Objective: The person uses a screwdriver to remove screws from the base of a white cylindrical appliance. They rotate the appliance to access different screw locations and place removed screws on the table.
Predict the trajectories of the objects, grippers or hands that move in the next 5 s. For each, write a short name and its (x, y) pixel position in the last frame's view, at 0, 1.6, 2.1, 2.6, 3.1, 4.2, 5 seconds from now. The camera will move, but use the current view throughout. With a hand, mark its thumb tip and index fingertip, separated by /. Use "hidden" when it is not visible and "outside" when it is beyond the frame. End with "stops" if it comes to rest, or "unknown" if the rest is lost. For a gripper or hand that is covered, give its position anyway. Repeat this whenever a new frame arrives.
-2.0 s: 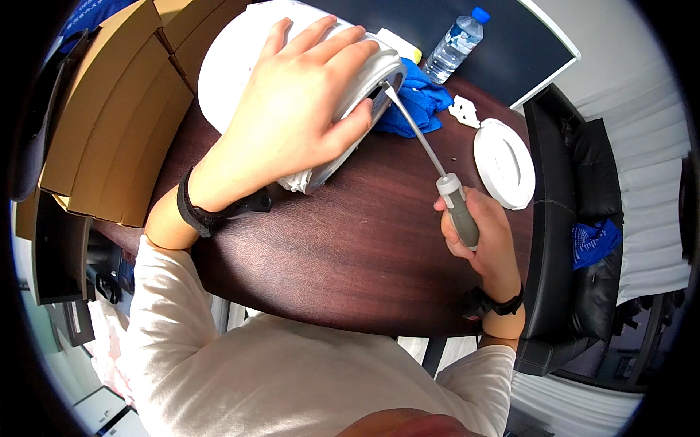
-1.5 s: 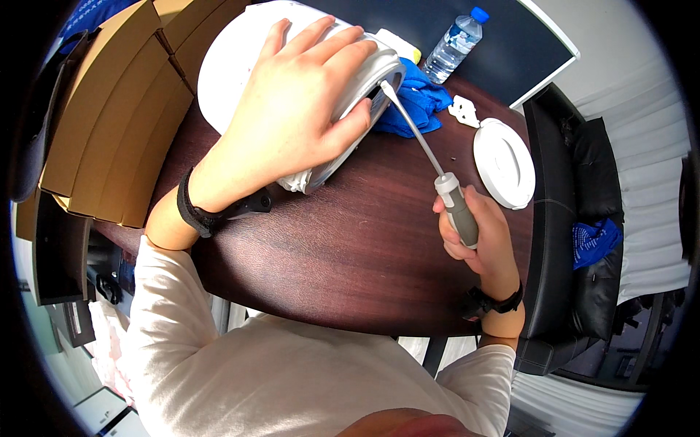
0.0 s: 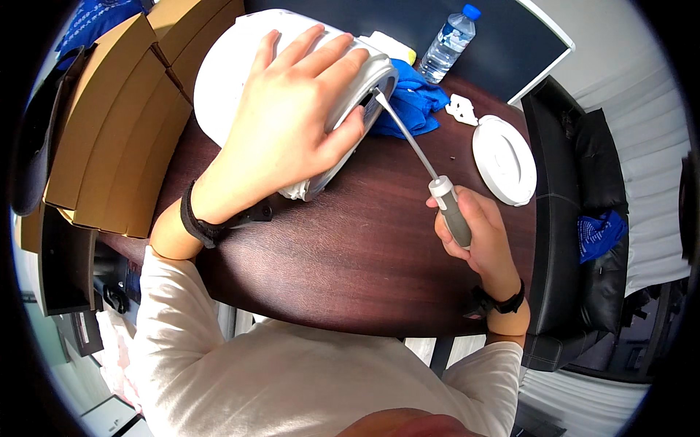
gray-handled flathead screwdriver: (436, 179) (438, 186) (439, 184) (477, 152) (418, 88) (409, 94) (415, 92)
right hand: (462, 189)/(427, 205) (460, 196)/(432, 213) (463, 193)/(432, 211) (481, 174)/(494, 158) (390, 98)/(392, 108) (380, 105)/(387, 103) (380, 103)/(385, 103)

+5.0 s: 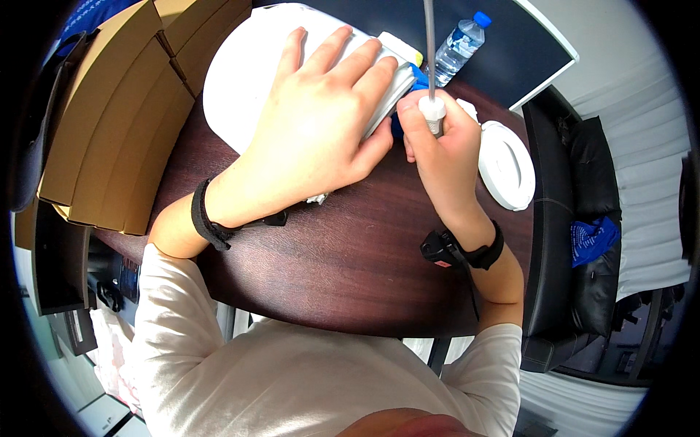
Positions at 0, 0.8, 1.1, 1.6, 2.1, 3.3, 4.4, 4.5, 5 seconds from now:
white cylindrical appliance: (302, 95) (302, 95) (300, 95) (311, 100) hidden (334, 101) (368, 89) (355, 92) (312, 93)
gray-handled flathead screwdriver: (432, 98) (424, 99) (415, 102) (496, 143) (474, 159) (480, 143) (493, 153) (495, 153) (515, 154)
right hand: (398, 107)/(402, 107) (395, 108)/(411, 93) (392, 114)/(403, 101) (483, 151)/(483, 158) (465, 169)/(467, 177) (473, 160)/(473, 137) (485, 174)/(483, 145) (487, 175)/(486, 146) (503, 177)/(503, 147)

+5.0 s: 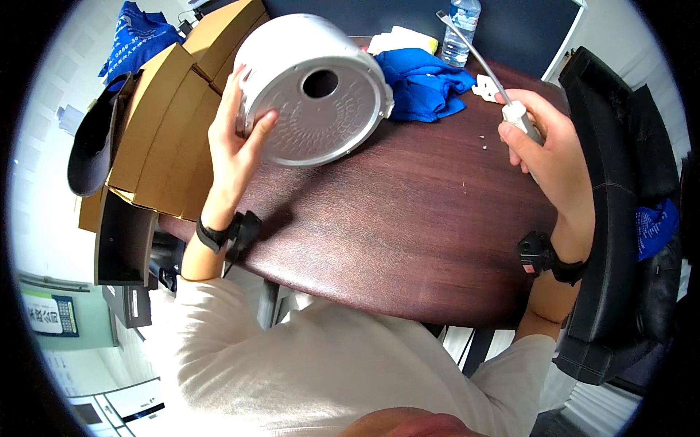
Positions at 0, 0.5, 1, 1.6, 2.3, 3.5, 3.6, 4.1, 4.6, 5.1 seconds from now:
white cylindrical appliance: (312, 90) (279, 108) (293, 85) (297, 72) (294, 75) (290, 77) stops
gray-handled flathead screwdriver: (509, 104) (501, 118) (428, 132) (400, 111) (401, 113) (402, 106) (399, 108) (421, 97) (440, 74) (405, 107)
left hand: (276, 115)/(249, 72) (255, 130)/(232, 85) (284, 91)/(293, 43) (313, 60)/(325, 20) stops
right hand: (500, 130)/(496, 99) (496, 132)/(487, 111) (432, 159)/(428, 124) (412, 118)/(394, 118) (415, 116)/(394, 117) (415, 102)/(412, 125) (412, 109)/(410, 131) (414, 119)/(428, 111) (439, 84)/(438, 98) (415, 103)/(403, 136)

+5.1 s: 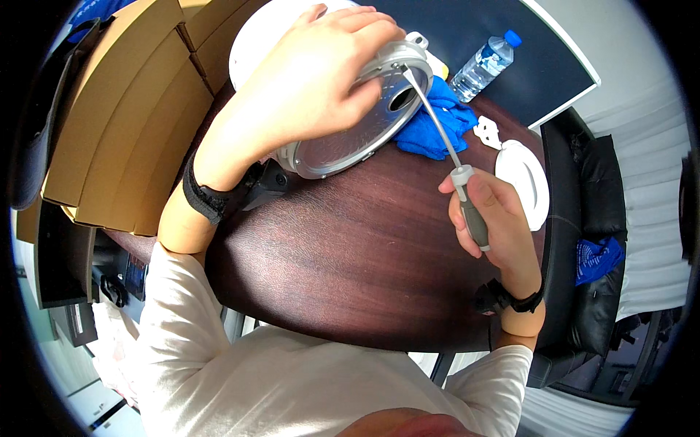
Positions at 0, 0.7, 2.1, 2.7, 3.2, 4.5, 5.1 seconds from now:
gray-handled flathead screwdriver: (458, 167) (455, 170) (487, 138) (461, 169) (457, 168) (456, 171) (475, 175)
left hand: (373, 74)/(410, 30) (370, 74)/(409, 29) (381, 80)/(397, 31) stops
right hand: (477, 171)/(442, 192) (476, 172)/(437, 196) (483, 152)/(493, 129) (485, 169)/(443, 193) (470, 173)/(441, 189) (474, 173)/(440, 197) (503, 162)/(463, 225)

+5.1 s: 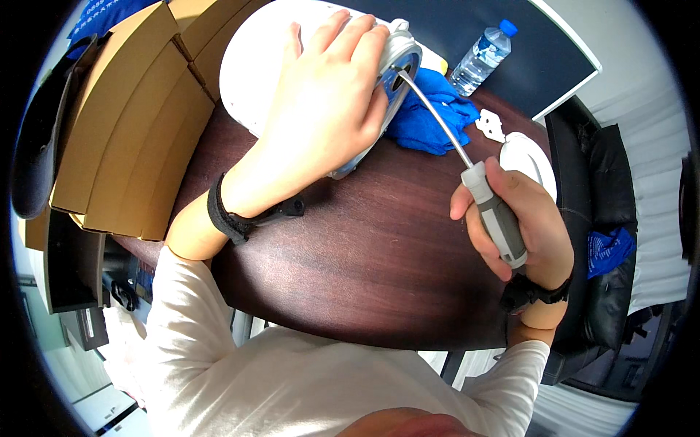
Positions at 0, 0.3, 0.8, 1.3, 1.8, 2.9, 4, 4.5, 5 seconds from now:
gray-handled flathead screwdriver: (470, 167) (484, 137) (473, 158) (466, 161) (427, 63) (416, 68) (420, 67) (419, 70) (448, 93)
right hand: (499, 152)/(460, 218) (482, 158)/(499, 139) (494, 155)/(459, 190) (482, 161)/(456, 193) (392, 71)/(397, 79) (394, 73)/(408, 68) (394, 68)/(407, 65) (392, 72)/(405, 65) (412, 99)/(425, 101)

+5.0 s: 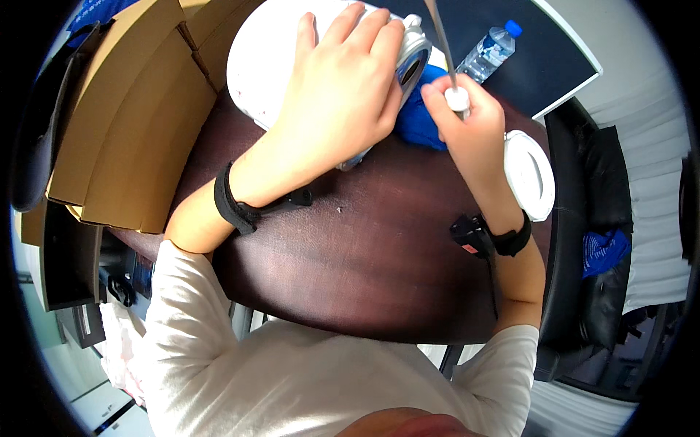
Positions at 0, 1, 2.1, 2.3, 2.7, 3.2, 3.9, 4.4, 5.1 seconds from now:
white cylindrical appliance: (324, 75) (310, 109) (323, 101) (325, 102) (330, 96) (324, 93) (328, 77) (330, 78) (351, 84)
gray-handled flathead screwdriver: (455, 90) (339, 245) (403, 231) (467, 203) (488, 186) (501, 198) (463, 165) (487, 155) (490, 151)
small metal screw: (339, 208) (321, 233) hidden hidden hidden (480, 192) hidden hidden hidden
left hand: (385, 73)/(403, 22) (392, 66)/(388, 41) (383, 78)/(398, 25) (377, 77)/(390, 24) (376, 77)/(386, 23) (402, 76)/(400, 21) (380, 49)/(400, 17) (365, 88)/(403, 19) (353, 97)/(342, 1)
right hand: (419, 95)/(432, 97) (339, 247)/(338, 231) (403, 231)/(407, 226) (467, 207)/(471, 203) (485, 189)/(489, 186) (492, 207)/(491, 195) (457, 181)/(455, 156) (483, 160)/(469, 140) (485, 155)/(482, 151)

